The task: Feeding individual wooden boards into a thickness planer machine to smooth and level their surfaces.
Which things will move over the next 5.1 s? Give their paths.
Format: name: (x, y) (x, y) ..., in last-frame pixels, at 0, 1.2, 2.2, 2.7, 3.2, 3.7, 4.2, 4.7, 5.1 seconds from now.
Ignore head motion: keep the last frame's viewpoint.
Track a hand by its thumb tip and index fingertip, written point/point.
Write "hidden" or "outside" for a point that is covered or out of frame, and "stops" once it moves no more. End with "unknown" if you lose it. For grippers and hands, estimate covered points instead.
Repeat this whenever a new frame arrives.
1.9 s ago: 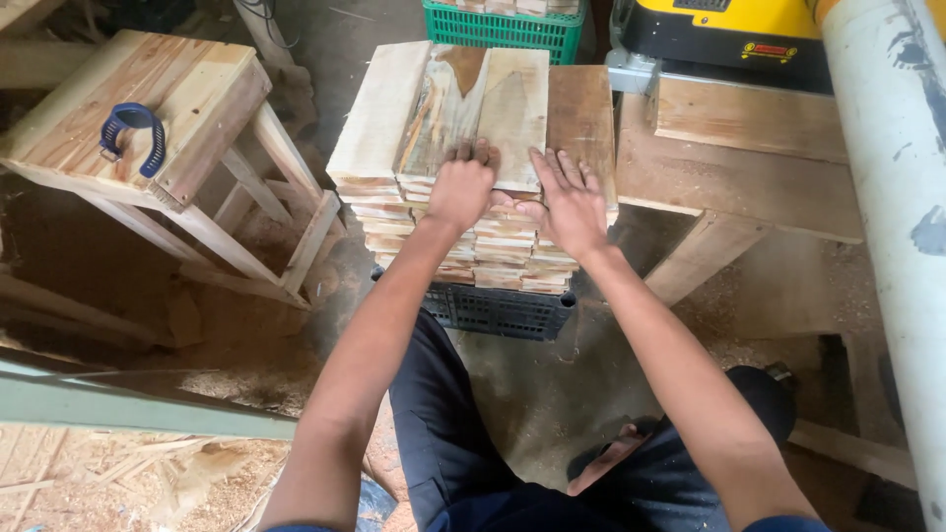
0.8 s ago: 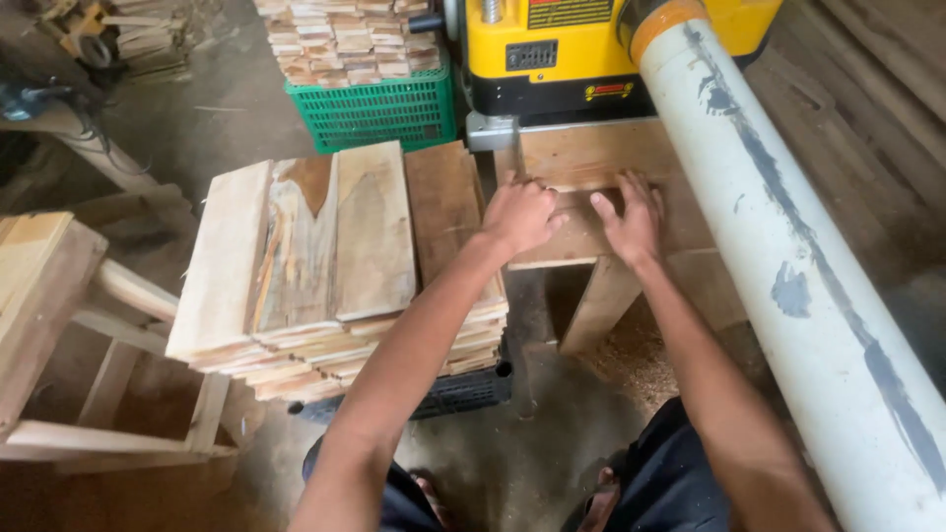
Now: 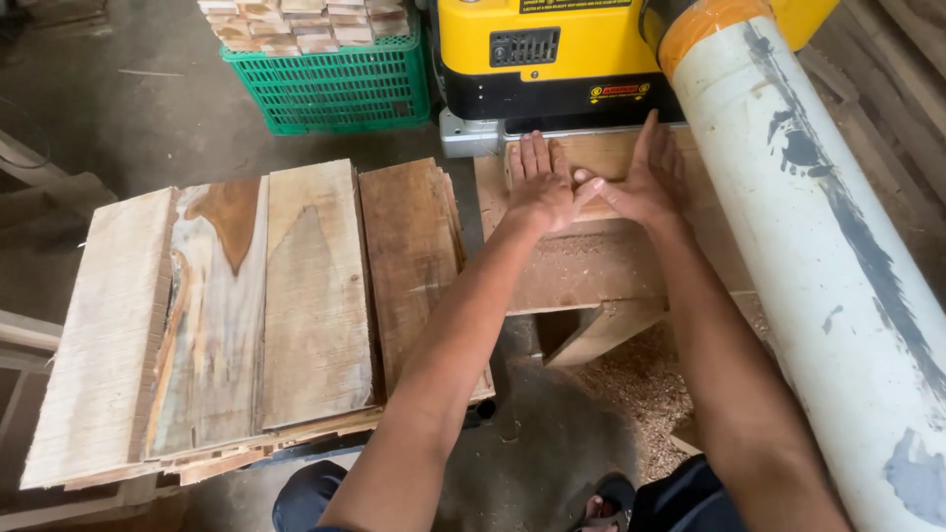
brown wooden board with a round knot: hidden (605, 116) (607, 139) (603, 165) (601, 192) (589, 250) (425, 281) (413, 278) (409, 275)
left hand: (601, 182)/(552, 146) (601, 160)/(553, 127) (623, 172)/(576, 118) (628, 220)/(593, 165) (599, 272)/(579, 217) (573, 298)/(541, 275) (420, 376)/(396, 339) (412, 346)/(395, 304) (403, 355)/(390, 313)
right hand: (588, 190)/(653, 114) (574, 165)/(652, 103) (594, 176)/(645, 112) (604, 213)/(624, 159) (591, 265)/(618, 213) (582, 338)/(610, 299) (429, 393)/(444, 338) (423, 413)/(423, 358) (420, 418)/(422, 366)

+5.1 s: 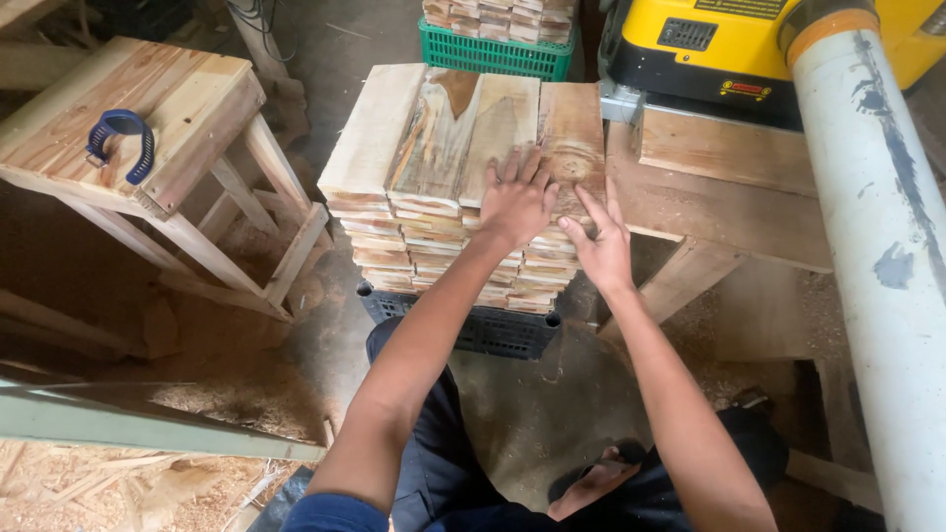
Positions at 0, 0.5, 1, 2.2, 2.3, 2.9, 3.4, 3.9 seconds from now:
reddish-brown wooden board with pale edges: hidden hidden hidden (728, 117) (728, 117) (715, 132) (709, 145) (698, 169)
left hand: (557, 187)/(547, 172) (557, 188)/(547, 171) (556, 190)/(546, 171) (728, 146)/(684, 118) (734, 145)/(686, 113) (720, 169)/(698, 119) (689, 187)/(684, 149) (694, 232)/(668, 194)
right hand: (558, 223)/(574, 188) (559, 226)/(575, 191) (561, 229)/(578, 193) (713, 158)/(783, 107) (712, 154)/(778, 103) (713, 167)/(733, 130) (690, 185)/(723, 151) (672, 236)/(706, 206)

